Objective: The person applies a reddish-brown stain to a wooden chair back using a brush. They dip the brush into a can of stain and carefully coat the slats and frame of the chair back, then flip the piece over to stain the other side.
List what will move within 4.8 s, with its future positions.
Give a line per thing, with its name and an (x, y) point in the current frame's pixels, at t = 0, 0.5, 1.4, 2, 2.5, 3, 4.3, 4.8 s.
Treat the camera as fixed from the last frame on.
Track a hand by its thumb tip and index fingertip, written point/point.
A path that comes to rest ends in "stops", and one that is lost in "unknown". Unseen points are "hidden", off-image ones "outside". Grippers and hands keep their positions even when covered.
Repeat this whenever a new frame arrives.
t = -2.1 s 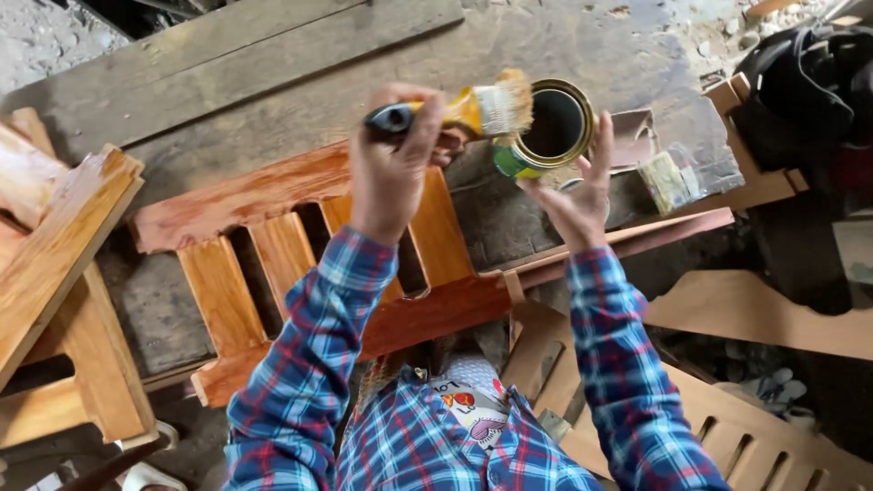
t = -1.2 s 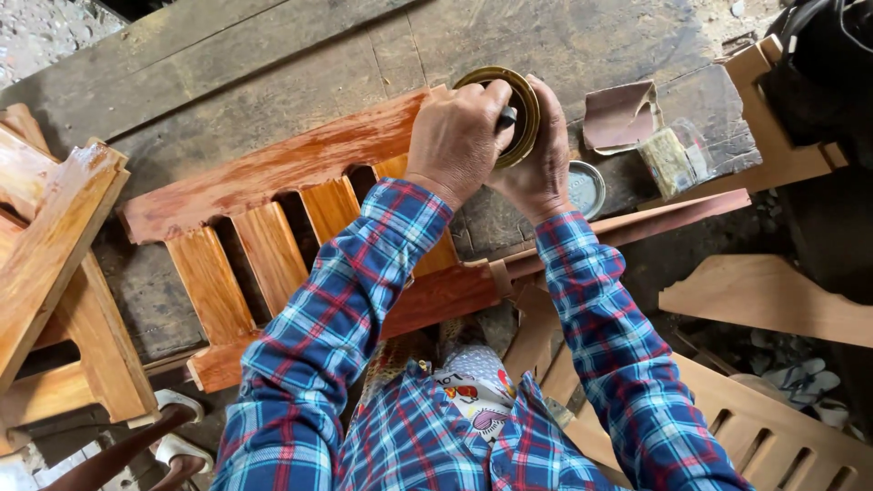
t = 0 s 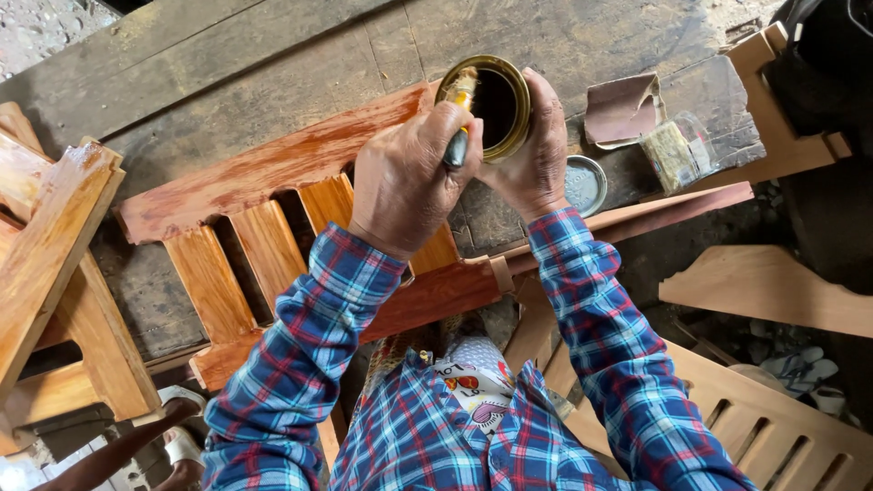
paintbrush with yellow and black handle: (458, 109) (460, 117) (492, 100) (494, 115) (305, 130) (334, 140) (248, 160) (194, 194)
green and yellow can of stain: (486, 116) (477, 113) (522, 104) stops
left hand: (475, 130)/(462, 132) (466, 129)/(469, 158) (485, 110)/(479, 113) (484, 126)/(485, 120) (260, 127)/(255, 143) (320, 121)/(314, 133) (240, 138)/(231, 151) (178, 183)/(155, 191)
right hand: (467, 139)/(532, 77) (495, 115)/(524, 79) (486, 142)/(575, 74) (508, 154)/(593, 92) (529, 250)/(525, 256) (522, 269)/(513, 266) stops

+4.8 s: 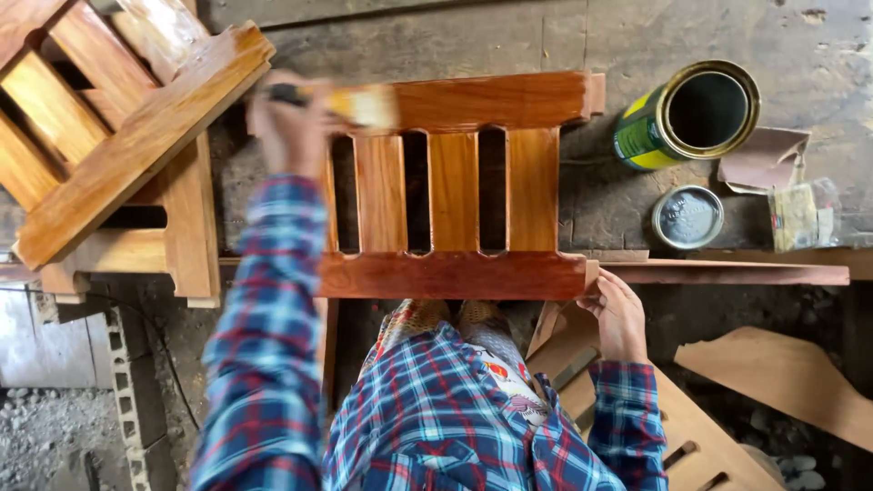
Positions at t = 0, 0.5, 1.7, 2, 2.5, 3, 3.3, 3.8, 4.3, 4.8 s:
paintbrush with yellow and black handle: (336, 102) (489, 112) (316, 124) (218, 127) (495, 121) (264, 112) (484, 58) (531, 90) (191, 131) (320, 135)
left hand: (325, 87)/(306, 87) (484, 98)/(482, 90) (322, 116)/(315, 123) (221, 111)/(218, 123) (502, 111)/(493, 122) (258, 93)/(253, 106) (492, 55)/(489, 62) (543, 82)/(525, 89) (188, 116)/(186, 133) (319, 127)/(313, 147)
right hand: (601, 280)/(591, 272) (602, 278)/(596, 273) (606, 280)/(603, 274) (604, 279)/(601, 272) (605, 280)/(601, 273) (601, 281)/(594, 272) (598, 280)/(589, 271) (602, 282)/(595, 273) (605, 281)/(602, 273) (607, 309)/(601, 292)

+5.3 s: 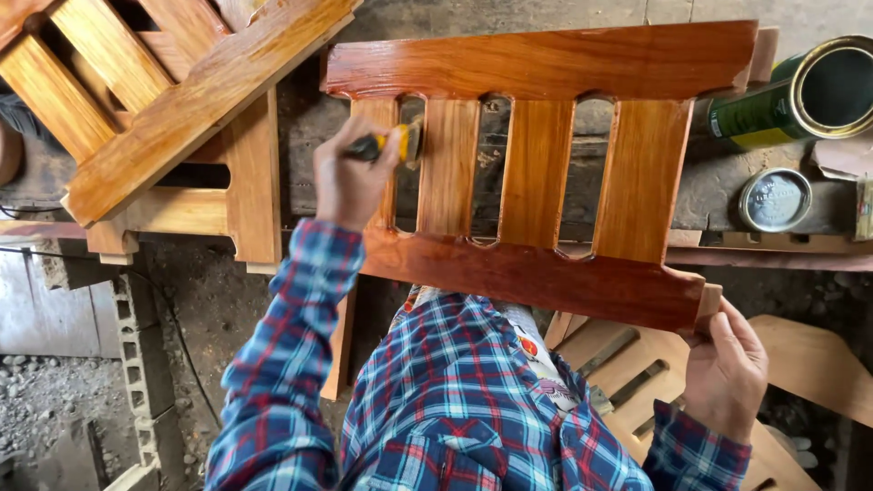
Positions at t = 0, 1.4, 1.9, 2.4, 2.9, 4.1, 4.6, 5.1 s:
paintbrush with yellow and black handle: (389, 143) (364, 112) (474, 132) (470, 151) (479, 120) (591, 138) (600, 214) (577, 195)
left hand: (393, 132)/(384, 146) (363, 103)/(363, 120) (482, 122)/(475, 128) (479, 139)/(466, 152) (489, 107)/(473, 124) (610, 130)/(595, 148) (619, 210)/(601, 216) (593, 169)/(570, 176)
right hand: (718, 316)/(712, 292) (703, 326)/(694, 301) (708, 330)/(699, 303) (706, 327)/(699, 301) (704, 327)/(697, 302) (701, 320)/(697, 294) (695, 322)/(689, 294) (688, 319)/(682, 294)

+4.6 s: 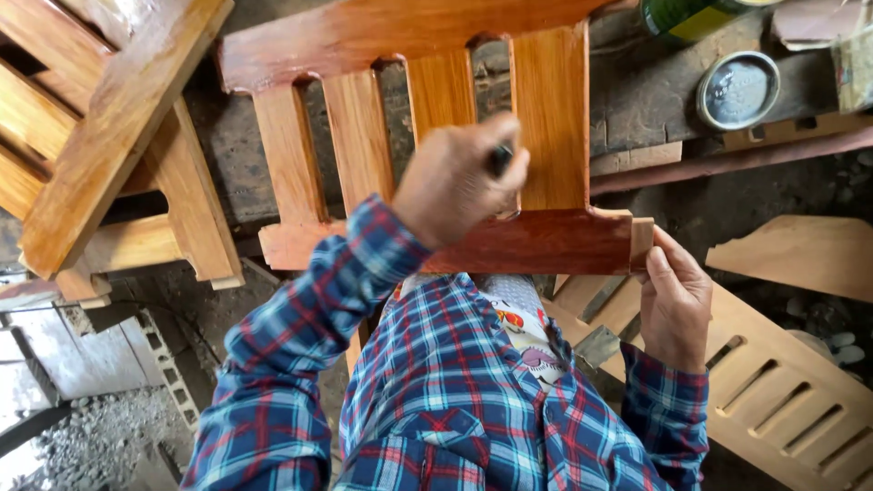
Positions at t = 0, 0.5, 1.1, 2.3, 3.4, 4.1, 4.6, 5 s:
paintbrush with yellow and black handle: (501, 162) (473, 147) (478, 141) (385, 183) (314, 183) (313, 185) (310, 95) (314, 99)
reddish stained slatted chair back: (415, 139) (412, 138) (416, 141) (432, 142) (435, 127) (431, 130) (417, 127) (417, 128)
left hand: (521, 153)/(501, 164) (485, 114)/(458, 128) (492, 108)/(473, 116) (397, 148)/(378, 158) (326, 165)/(319, 175) (316, 164)/(314, 144) (320, 88)/(311, 81) (307, 109)/(315, 117)
right hand: (653, 252)/(645, 223) (648, 250)/(641, 224) (649, 244)/(642, 220) (644, 243)/(632, 223) (666, 226)/(657, 206) (668, 244)/(660, 219) (678, 244)/(672, 215) (671, 244)/(666, 221)

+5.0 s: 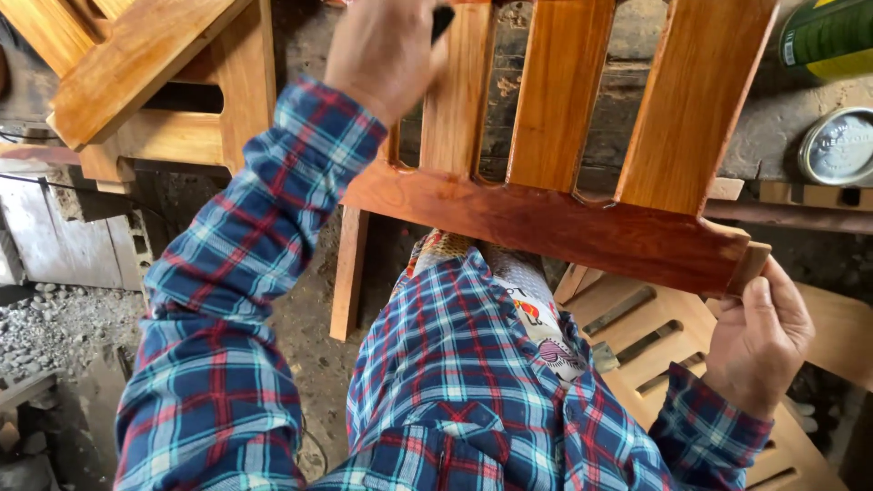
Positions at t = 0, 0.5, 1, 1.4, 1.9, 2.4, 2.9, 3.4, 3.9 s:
paintbrush with yellow and black handle: (439, 25) (389, 128) (284, 144) (295, 198) (282, 176) (256, 49) (158, 58) outside hidden
reddish stained slatted chair back: (518, 90) (528, 98) (534, 100) (516, 100) (514, 104) (535, 103) (468, 90) (443, 84) outside
left hand: (427, 33)/(432, 45) (393, 93)/(379, 113) (246, 127)/(244, 146) (262, 195)/(261, 208) (249, 175)/(259, 190) (229, 38)/(235, 52) (85, 91)/(132, 80) outside unknown
right hand: (755, 278)/(756, 253) (736, 267)/(731, 246) (709, 256)/(700, 237) (697, 251)/(687, 230) (691, 246)/(683, 235) (703, 236)/(692, 234) (768, 264)/(767, 239) (870, 306)/(849, 296) outside

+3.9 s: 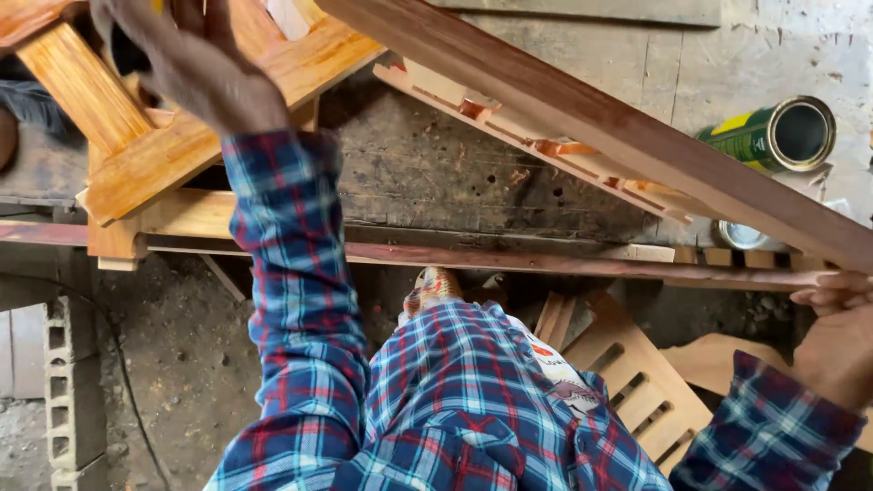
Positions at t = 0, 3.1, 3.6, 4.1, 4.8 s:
paintbrush with yellow and black handle: hidden (425, 144) (481, 127) (511, 90) (582, 135)
reddish stained slatted chair back: (580, 116) hidden hidden hidden (620, 92)

